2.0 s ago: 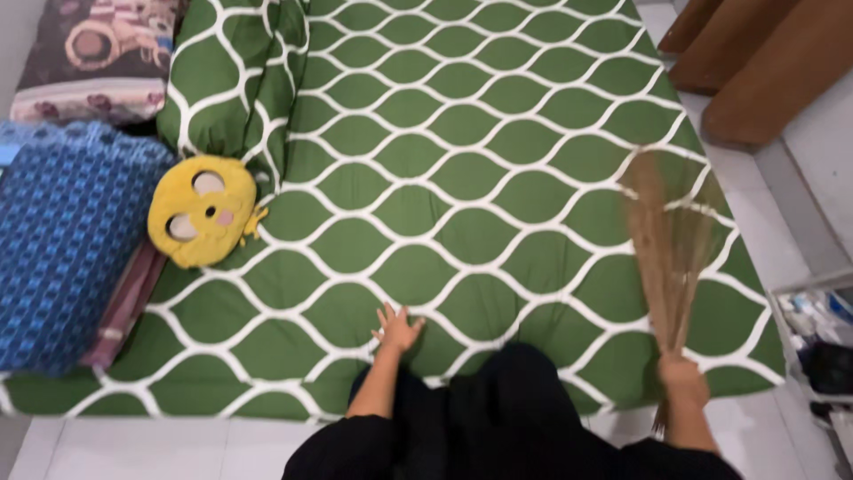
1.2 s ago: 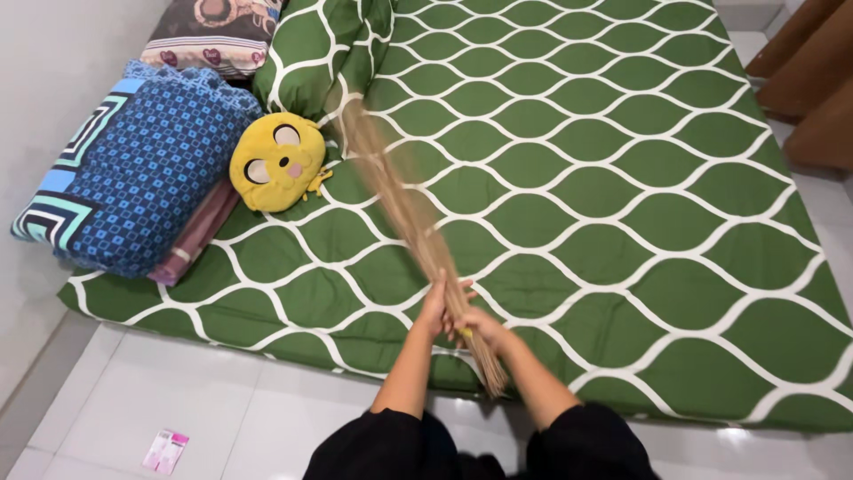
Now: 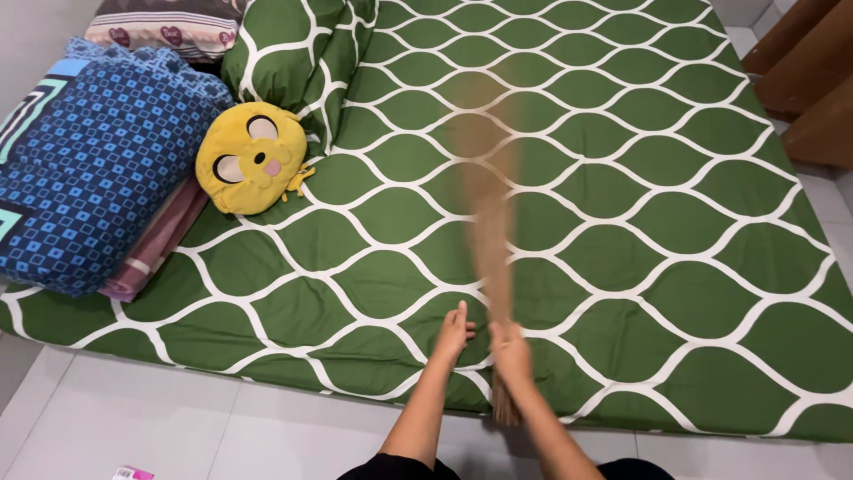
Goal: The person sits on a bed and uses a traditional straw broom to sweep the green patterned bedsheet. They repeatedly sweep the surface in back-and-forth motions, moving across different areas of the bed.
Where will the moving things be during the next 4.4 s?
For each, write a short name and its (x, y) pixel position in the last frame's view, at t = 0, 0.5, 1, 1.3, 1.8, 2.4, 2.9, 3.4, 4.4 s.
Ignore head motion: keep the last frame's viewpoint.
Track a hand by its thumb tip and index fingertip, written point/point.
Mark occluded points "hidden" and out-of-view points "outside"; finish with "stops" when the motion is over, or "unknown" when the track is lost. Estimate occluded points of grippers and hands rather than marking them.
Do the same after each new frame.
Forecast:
straw broom: (492, 247) (636, 270) (442, 267) (582, 246) (551, 234) (540, 228) (386, 356) (331, 379) (670, 264)
left hand: (463, 304)/(467, 313) (469, 310)/(469, 308) (466, 294)/(460, 291) (460, 302)/(455, 296) (472, 311)/(471, 300) (432, 303)/(416, 303) (412, 297)/(386, 289) (408, 301)/(383, 288) (524, 365)/(513, 338)
right hand: (495, 323)/(505, 331) (628, 314)/(637, 330) (502, 329)/(516, 328) (599, 302)/(607, 309) (552, 294)/(549, 296) (540, 285)/(549, 297) (476, 362)/(485, 347) (394, 385)/(412, 369) (634, 328)/(663, 323)

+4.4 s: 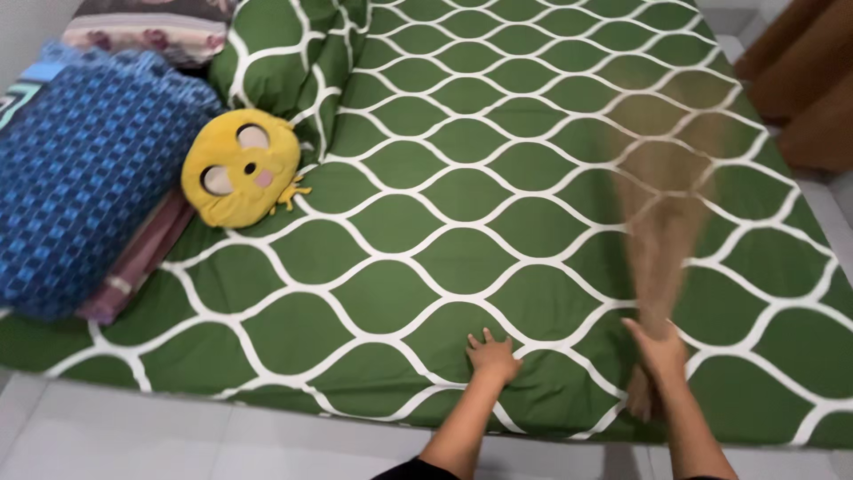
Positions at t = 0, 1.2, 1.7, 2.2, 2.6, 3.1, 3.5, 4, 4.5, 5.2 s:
straw broom: (658, 256) (785, 317) (631, 325) (789, 314) (483, 293) (584, 200) (355, 399) (571, 231) (467, 271) (709, 181)
left hand: (522, 362)/(509, 336) (598, 371)/(594, 339) (619, 374)/(613, 345) (600, 375)/(598, 350) (504, 330)/(488, 303) (464, 335)/(447, 314) (505, 286)/(485, 287) (482, 289)/(469, 264) (490, 320)/(467, 289) (503, 311)/(477, 280)
right hand: (627, 320)/(654, 315) (760, 358)/(776, 363) (701, 407)/(710, 378) (789, 393)/(807, 380) (553, 321)/(549, 293) (591, 257)/(608, 251) (467, 401)/(466, 390) (588, 278)/(606, 272) (532, 307)/(538, 286) (640, 240)/(656, 235)

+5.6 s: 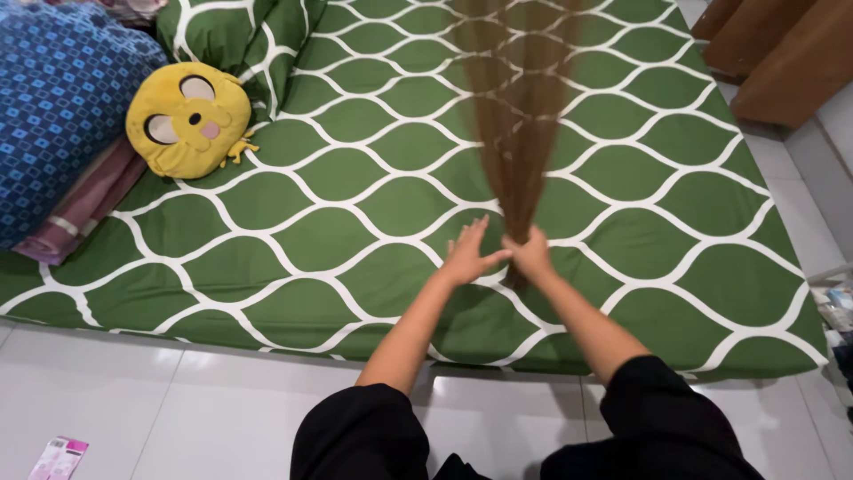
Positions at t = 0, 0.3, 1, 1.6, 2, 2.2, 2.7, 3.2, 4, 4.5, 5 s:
straw broom: (517, 140) (423, 172) (567, 179) (446, 219) (591, 165) (493, 191) (733, 217) (500, 183) (715, 188) (432, 223) (679, 193)
left hand: (509, 256)/(486, 217) (472, 223)/(460, 224) (473, 242)/(443, 224) (451, 260)/(427, 225) (463, 280)/(453, 254) (467, 274)/(452, 246) (467, 276)/(459, 246) (551, 371)/(562, 360) (460, 282)/(446, 251) (458, 273)/(445, 249) (456, 271)/(443, 248)
right hand: (505, 239)/(513, 231) (467, 288)/(465, 275) (578, 224)/(584, 245) (512, 261)/(525, 255) (576, 209)/(585, 231) (533, 239)/(545, 243) (704, 255)/(718, 282) (542, 237)/(554, 237) (672, 245)/(678, 267) (506, 268)/(523, 262) (654, 234)/(670, 258)

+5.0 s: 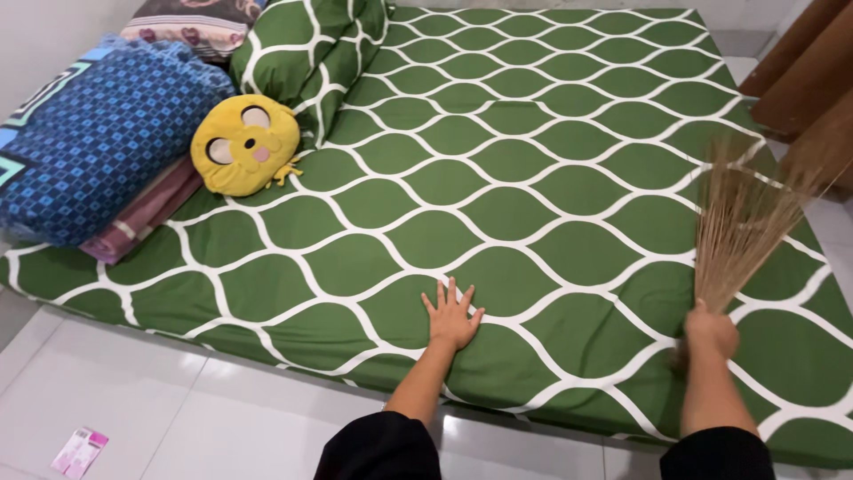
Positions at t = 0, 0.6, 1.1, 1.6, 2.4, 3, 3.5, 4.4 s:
straw broom: (729, 253) (499, 229) (696, 208) (537, 228) (479, 238) (765, 254) outside (782, 288)
left hand: (482, 311)/(471, 285) (480, 308)/(468, 283) (478, 306)/(465, 280) (479, 313)/(468, 283) (483, 312)/(469, 285) (495, 306)/(474, 277) (595, 387)/(597, 346) (585, 374)/(578, 353)
right hand: (698, 295)/(715, 321) (549, 290)/(565, 291) (672, 253)/(684, 273) (569, 279)/(584, 285) (541, 287)/(558, 286) (740, 327)/(757, 353) outside (769, 366)/(788, 389)

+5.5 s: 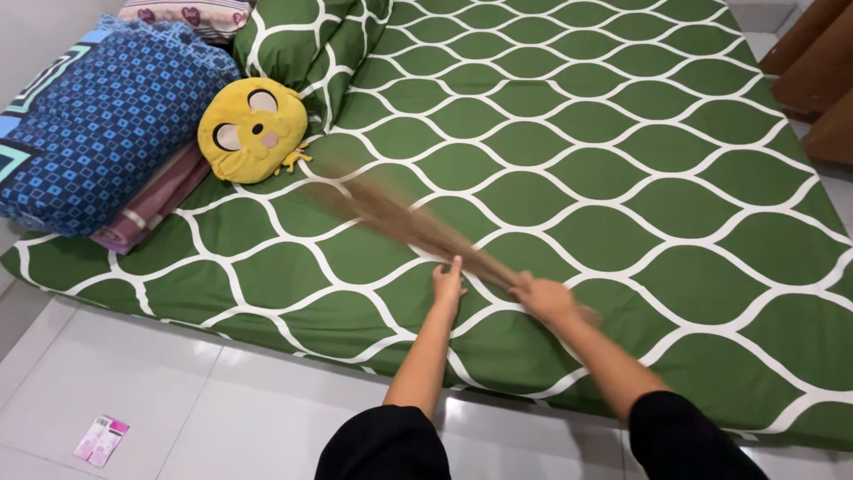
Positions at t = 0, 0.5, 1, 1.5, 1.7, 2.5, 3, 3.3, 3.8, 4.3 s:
straw broom: (446, 244) (641, 181) (560, 214) (611, 187) (609, 191) (660, 202) (534, 203) (611, 213) (661, 195) (779, 227)
left hand: (459, 255)/(449, 263) (479, 273)/(456, 265) (522, 274)/(496, 248) (570, 271)/(539, 243) (570, 273)/(539, 246) (547, 294)/(535, 257) (543, 290)/(539, 256) (546, 287)/(542, 256) (550, 278)/(540, 247) (561, 298)/(548, 257)
right hand: (510, 289)/(525, 282) (639, 242)/(655, 247) (602, 262)/(618, 265) (625, 260)/(637, 270) (627, 259)/(638, 270) (648, 232)/(662, 254) (566, 253)/(580, 254) (638, 275)/(655, 285) (676, 266)/(694, 274) (750, 272)/(761, 293)

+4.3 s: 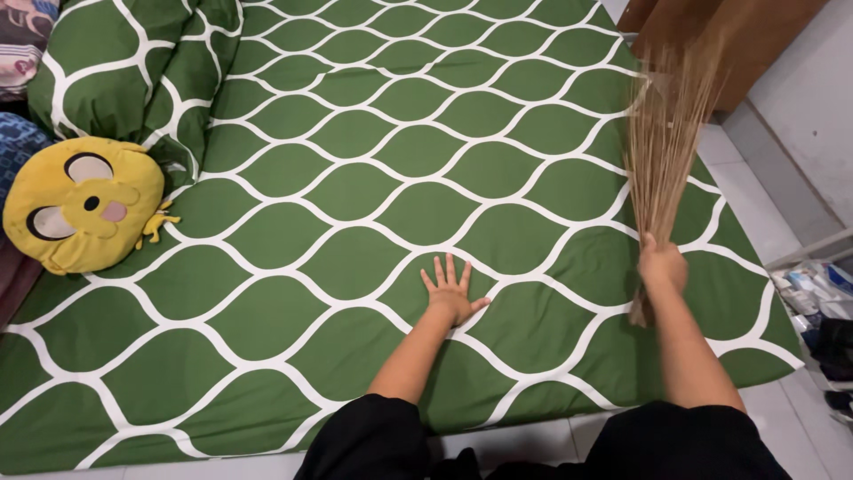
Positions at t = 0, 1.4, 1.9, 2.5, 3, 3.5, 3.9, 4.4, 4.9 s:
straw broom: (660, 187) (538, 210) (529, 196) (604, 171) (539, 194) (433, 231) (572, 180) (450, 230) (527, 160)
left hand: (490, 301)/(467, 261) (464, 277)/(451, 254) (519, 277)/(505, 248) (524, 268)/(504, 241) (517, 276)/(506, 249) (467, 259)/(458, 242) (454, 283)/(438, 262) (450, 280)/(434, 258) (449, 276)/(433, 254)
right hand: (647, 234)/(658, 249) (584, 257)/(601, 258) (563, 250)/(576, 254) (612, 225)/(621, 240) (566, 242)/(580, 249) (488, 279)/(502, 274) (580, 230)/(598, 239) (516, 273)/(531, 269) (561, 231)/(578, 235)

